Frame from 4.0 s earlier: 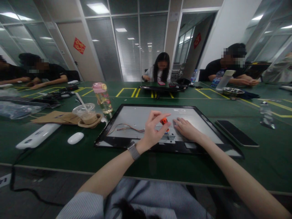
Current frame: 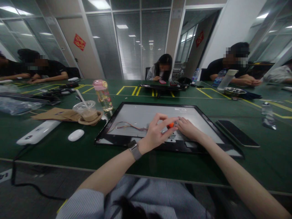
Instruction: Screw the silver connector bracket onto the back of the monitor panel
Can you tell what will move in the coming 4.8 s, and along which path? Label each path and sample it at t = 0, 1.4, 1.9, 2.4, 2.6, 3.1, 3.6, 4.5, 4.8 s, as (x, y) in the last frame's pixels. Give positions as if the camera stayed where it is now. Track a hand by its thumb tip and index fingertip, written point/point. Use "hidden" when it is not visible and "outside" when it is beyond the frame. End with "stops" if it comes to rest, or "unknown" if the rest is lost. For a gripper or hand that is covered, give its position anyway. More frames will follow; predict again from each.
left hand: (176, 129)/(178, 118) (172, 124)/(176, 117) (167, 123)/(176, 117) (168, 124)/(176, 119) (166, 123)/(175, 117) (172, 125)/(175, 119) (169, 126)/(175, 117) (175, 126)/(178, 117) (174, 128)/(178, 118)

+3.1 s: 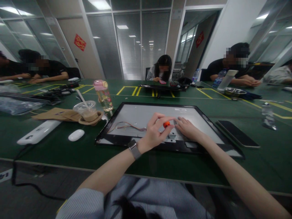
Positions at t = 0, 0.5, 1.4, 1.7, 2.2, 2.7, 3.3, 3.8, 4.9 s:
left hand: (172, 125)/(175, 119) (169, 126)/(175, 117) (175, 126)/(178, 117) (174, 128)/(178, 118) (173, 127)/(176, 116) (175, 128)/(178, 119) (169, 124)/(175, 116) (169, 125)/(174, 116) (166, 123)/(174, 115)

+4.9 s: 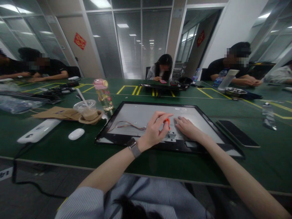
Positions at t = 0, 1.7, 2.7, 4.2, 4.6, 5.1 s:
left hand: (167, 122)/(175, 115) (167, 122)/(173, 115) (169, 123)/(174, 115) (170, 124)/(174, 112) (173, 125)/(175, 116) (169, 122)/(172, 112)

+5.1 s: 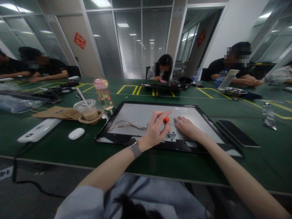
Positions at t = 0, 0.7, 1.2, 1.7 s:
left hand: (169, 122)/(172, 111) (166, 119)/(172, 111) (165, 116)/(171, 110) (170, 118)/(174, 114)

